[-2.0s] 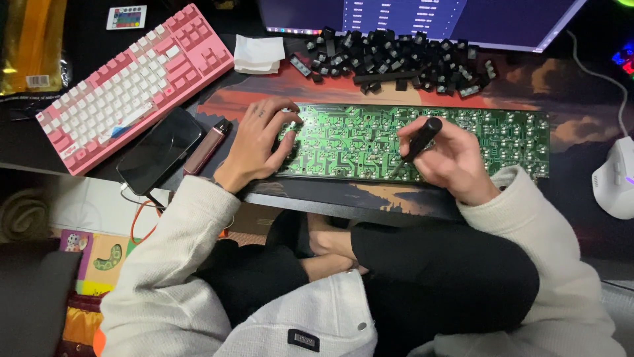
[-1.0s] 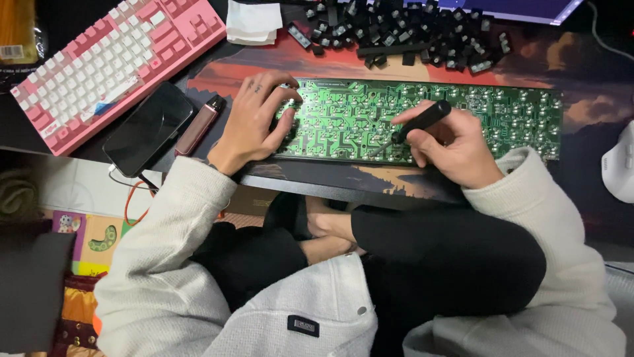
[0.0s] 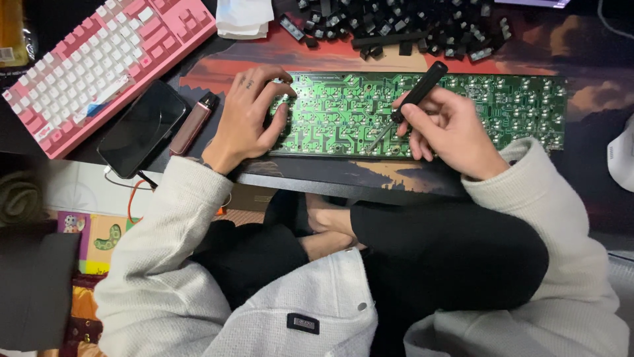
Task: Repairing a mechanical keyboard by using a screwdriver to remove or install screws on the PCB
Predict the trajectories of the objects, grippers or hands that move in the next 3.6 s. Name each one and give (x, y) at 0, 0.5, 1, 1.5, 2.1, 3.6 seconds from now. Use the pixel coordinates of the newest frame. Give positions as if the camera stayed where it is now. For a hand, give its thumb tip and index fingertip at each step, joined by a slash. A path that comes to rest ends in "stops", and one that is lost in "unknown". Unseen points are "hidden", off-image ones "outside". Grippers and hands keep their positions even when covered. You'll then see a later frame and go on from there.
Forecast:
black-handled screwdriver: (403, 110) (385, 97) (390, 97) (391, 103) (383, 111) (418, 93)
left hand: (286, 107)/(292, 92) (289, 108)/(292, 92) (291, 109)/(293, 92) (313, 126)/(314, 110) (365, 155)/(355, 89) (369, 169)/(378, 162)
right hand: (406, 112)/(397, 103) (383, 106)/(382, 104) (387, 100)/(383, 103) (388, 114)/(404, 36) (383, 79)/(379, 63) (431, 57)/(433, 38)

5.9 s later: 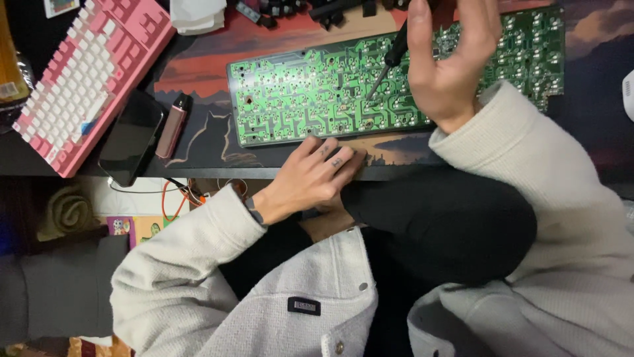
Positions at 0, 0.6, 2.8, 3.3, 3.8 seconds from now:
left hand: (352, 162)/(363, 146) (366, 159)/(370, 149) (252, 98)/(256, 76) (254, 98)/(257, 83) (254, 97)/(257, 83)

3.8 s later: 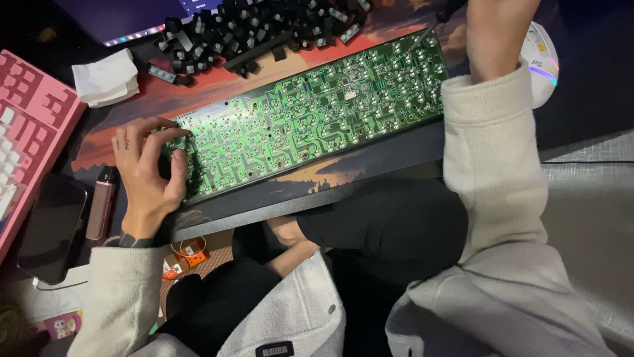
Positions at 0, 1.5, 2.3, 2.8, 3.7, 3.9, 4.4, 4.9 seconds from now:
black-handled screwdriver: hidden (398, 65) (408, 34) (408, 25) (289, 181) (255, 154) (159, 150) (135, 139)
white RGB computer mouse: (539, 65) (539, 65) (539, 65) (539, 65) (539, 65) (539, 65) (539, 65) (550, 85)
left hand: (183, 147)/(185, 133) (182, 149)/(184, 131) (179, 153)/(176, 135) (173, 154)/(173, 138) (276, 190)/(289, 168) (254, 175)/(258, 129) (148, 156)/(173, 132) (122, 138)/(136, 123)

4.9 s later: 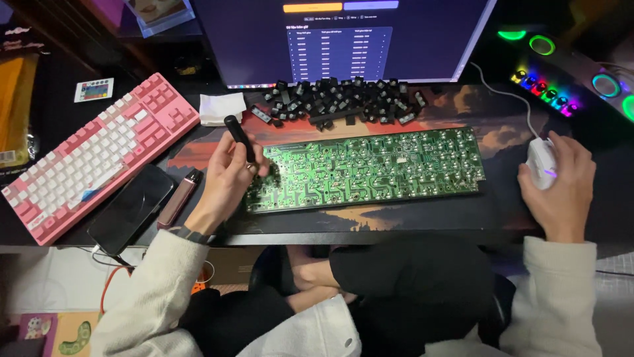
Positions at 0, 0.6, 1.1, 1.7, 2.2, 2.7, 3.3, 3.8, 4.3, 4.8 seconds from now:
black-handled screwdriver: (247, 149) (238, 163) (241, 168) stops
white RGB computer mouse: (547, 166) (546, 174) (543, 172) (537, 178) stops
left hand: (241, 145)/(251, 139) (241, 161)/(234, 153) (244, 165)/(233, 161) stops
right hand: (528, 169)/(553, 135) (533, 176)/(545, 155) (531, 174)/(540, 153) (524, 184)/(532, 160) (524, 183)/(531, 162) (527, 184)/(533, 162) (522, 185)/(526, 163) (519, 186)/(523, 164) (520, 185)/(523, 163) (525, 183)/(530, 162)

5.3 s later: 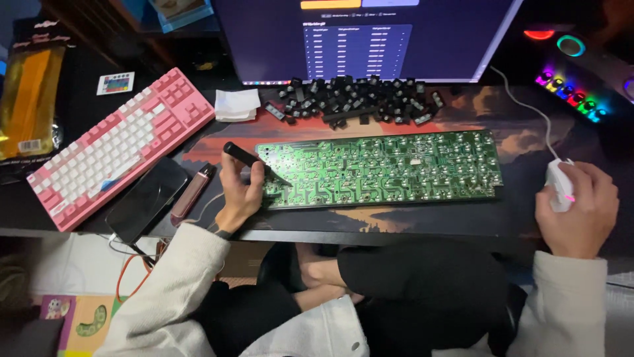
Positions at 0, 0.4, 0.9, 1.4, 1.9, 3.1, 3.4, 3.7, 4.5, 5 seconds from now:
white RGB computer mouse: (565, 185) (562, 182) (561, 183) (562, 187) (561, 188) (547, 184) (547, 185) (547, 186) (547, 189) (540, 190)
right hand: (554, 191)/(563, 167) (549, 187)/(563, 162) (549, 189)/(562, 162) (552, 195)/(560, 170) (551, 196)/(558, 172) (538, 192)/(547, 166) (536, 192)/(546, 165) (538, 192)/(545, 167) (539, 196)/(546, 169) (532, 198)/(535, 172)

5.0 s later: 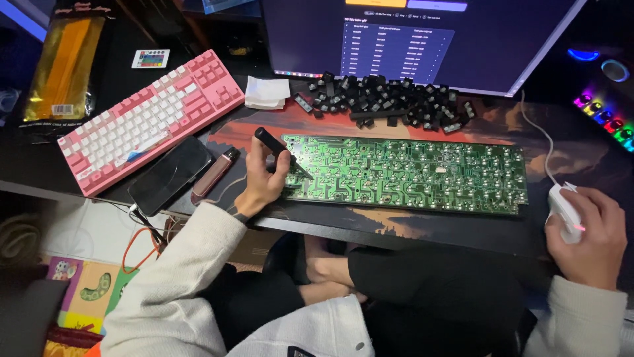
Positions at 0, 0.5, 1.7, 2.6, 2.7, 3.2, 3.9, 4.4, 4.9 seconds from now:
right hand: (559, 220)/(567, 194) (558, 221)/(566, 193) (559, 219)/(565, 193) (565, 215)/(576, 193) (565, 214)/(576, 192) (564, 216)/(573, 192) (565, 215)/(577, 191) (566, 214)/(582, 191) (570, 217)/(582, 190)

